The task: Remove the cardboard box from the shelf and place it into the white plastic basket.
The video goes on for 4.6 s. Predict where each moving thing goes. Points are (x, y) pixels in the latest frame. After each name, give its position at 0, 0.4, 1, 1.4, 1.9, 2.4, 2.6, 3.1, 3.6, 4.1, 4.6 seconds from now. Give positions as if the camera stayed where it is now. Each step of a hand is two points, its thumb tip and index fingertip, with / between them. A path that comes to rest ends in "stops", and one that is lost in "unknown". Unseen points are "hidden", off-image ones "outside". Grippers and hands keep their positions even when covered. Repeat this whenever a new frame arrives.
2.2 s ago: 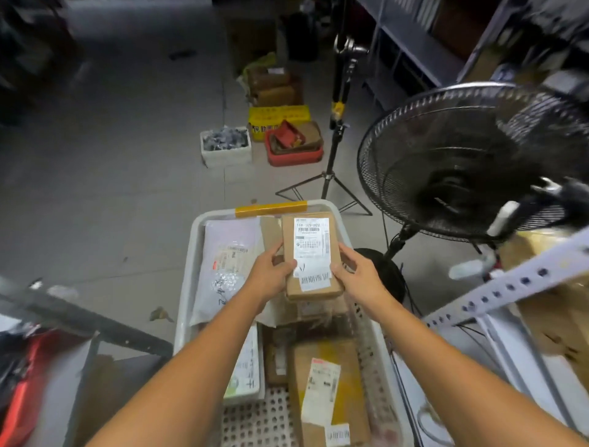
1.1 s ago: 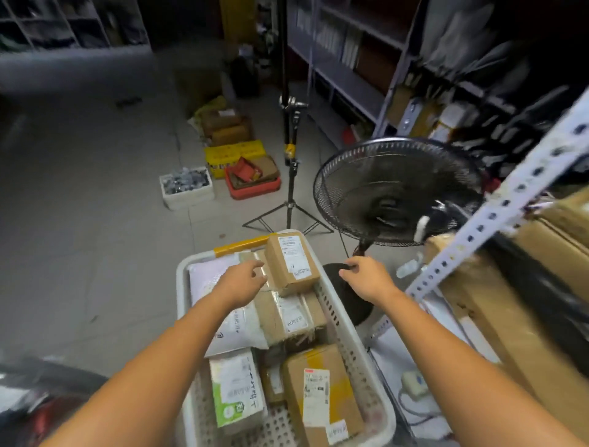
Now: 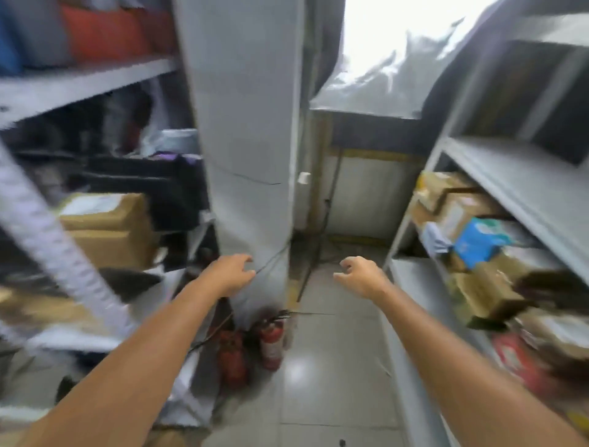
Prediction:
left hand: (255, 271)/(252, 260) (398, 271)/(402, 264) outside outside outside outside outside outside outside outside outside
right hand: (333, 273)/(339, 265) (473, 334)/(491, 333) outside outside outside outside outside outside outside outside outside

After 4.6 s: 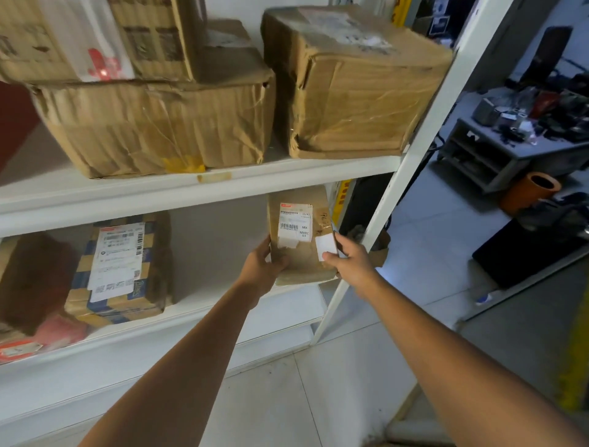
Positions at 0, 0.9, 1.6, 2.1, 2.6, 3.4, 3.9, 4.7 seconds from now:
blue checkered cardboard box: (120, 269) (120, 269) (119, 269) (115, 302) outside hidden hidden hidden
left hand: (286, 260)/(286, 236) (218, 289)/(212, 272) (71, 287)/(71, 281) (65, 334)/(71, 317) outside unknown
right hand: (324, 254)/(327, 233) (302, 261)/(305, 252) (128, 258)/(137, 247) (137, 303)/(137, 276) outside unknown

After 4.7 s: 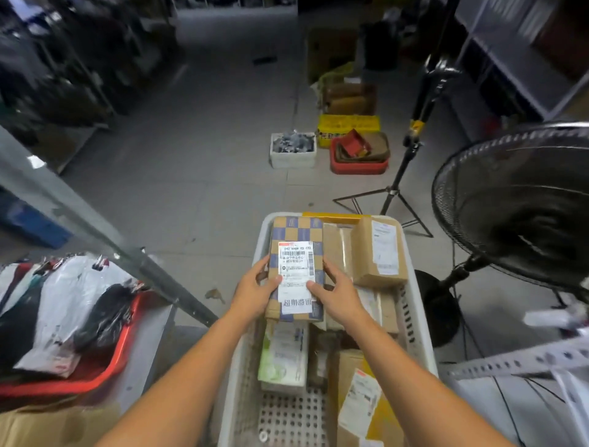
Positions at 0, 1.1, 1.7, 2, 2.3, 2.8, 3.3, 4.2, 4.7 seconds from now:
blue checkered cardboard box: (295, 268) (277, 246) (277, 246) (277, 246) hidden hidden hidden hidden hidden
left hand: (280, 276)/(272, 253) (244, 230)/(246, 221) outside/(459, 437) unknown
right hand: (309, 283)/(319, 256) (305, 250)/(322, 242) outside unknown

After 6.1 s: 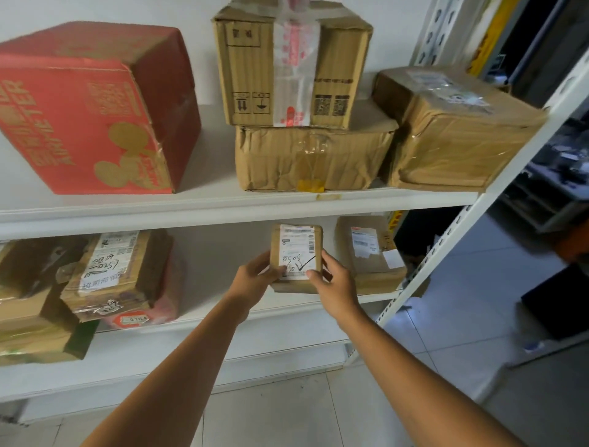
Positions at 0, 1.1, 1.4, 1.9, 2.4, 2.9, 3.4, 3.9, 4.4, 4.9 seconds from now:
small cardboard box with check-marked label: (296, 257) (374, 239) (374, 239) (374, 239) (374, 239) (374, 239) hidden hidden hidden hidden
taped cardboard box with handwritten label: (116, 273) (116, 273) (116, 273) (116, 273) (109, 270) (107, 303) outside hidden hidden hidden
left hand: (285, 269)/(286, 252) (314, 266)/(306, 254) (197, 329)/(188, 309) (33, 342)/(35, 333) (81, 286)/(74, 278) (83, 336)/(64, 317) outside unknown
right hand: (308, 274)/(316, 250) (388, 262)/(387, 250) (299, 289)/(300, 272) (139, 289)/(154, 273) (124, 269)/(126, 257) (138, 305)/(126, 281) outside unknown

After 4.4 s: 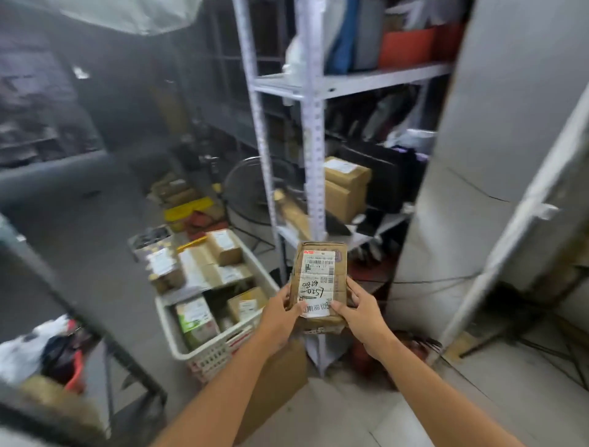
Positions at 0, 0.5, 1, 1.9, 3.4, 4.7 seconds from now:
taped cardboard box with handwritten label: (318, 286) (227, 254) (204, 237) (197, 239) (201, 248) (201, 248)
left hand: (306, 303)/(305, 283) (219, 267)/(214, 258) (201, 244)/(194, 241) (194, 246)/(187, 243) (301, 239)/(302, 233) outside
right hand: (331, 305)/(334, 278) (236, 262)/(240, 243) (215, 240)/(214, 229) (206, 240)/(205, 233) (350, 246)/(358, 242) outside

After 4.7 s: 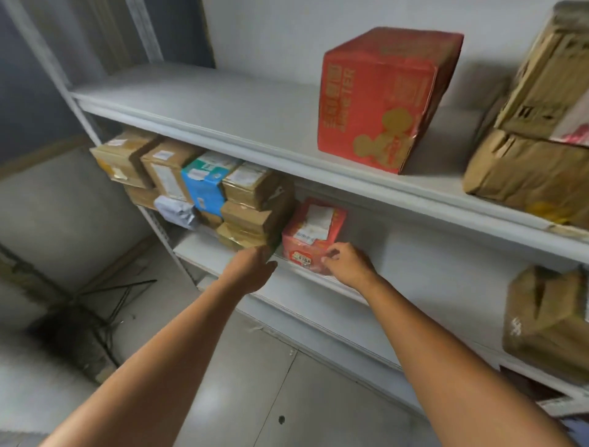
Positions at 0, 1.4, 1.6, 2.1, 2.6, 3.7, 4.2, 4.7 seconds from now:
small red box with white label: (313, 235) (328, 257) (320, 268) (195, 316) outside hidden hidden hidden
left hand: (274, 262)/(271, 254) (313, 260)/(316, 247) (301, 276)/(300, 258) (181, 340)/(169, 314) outside unknown
right hand: (320, 259)/(322, 256) (340, 270)/(343, 252) (335, 279)/(337, 255) (222, 314)/(217, 283) outside unknown

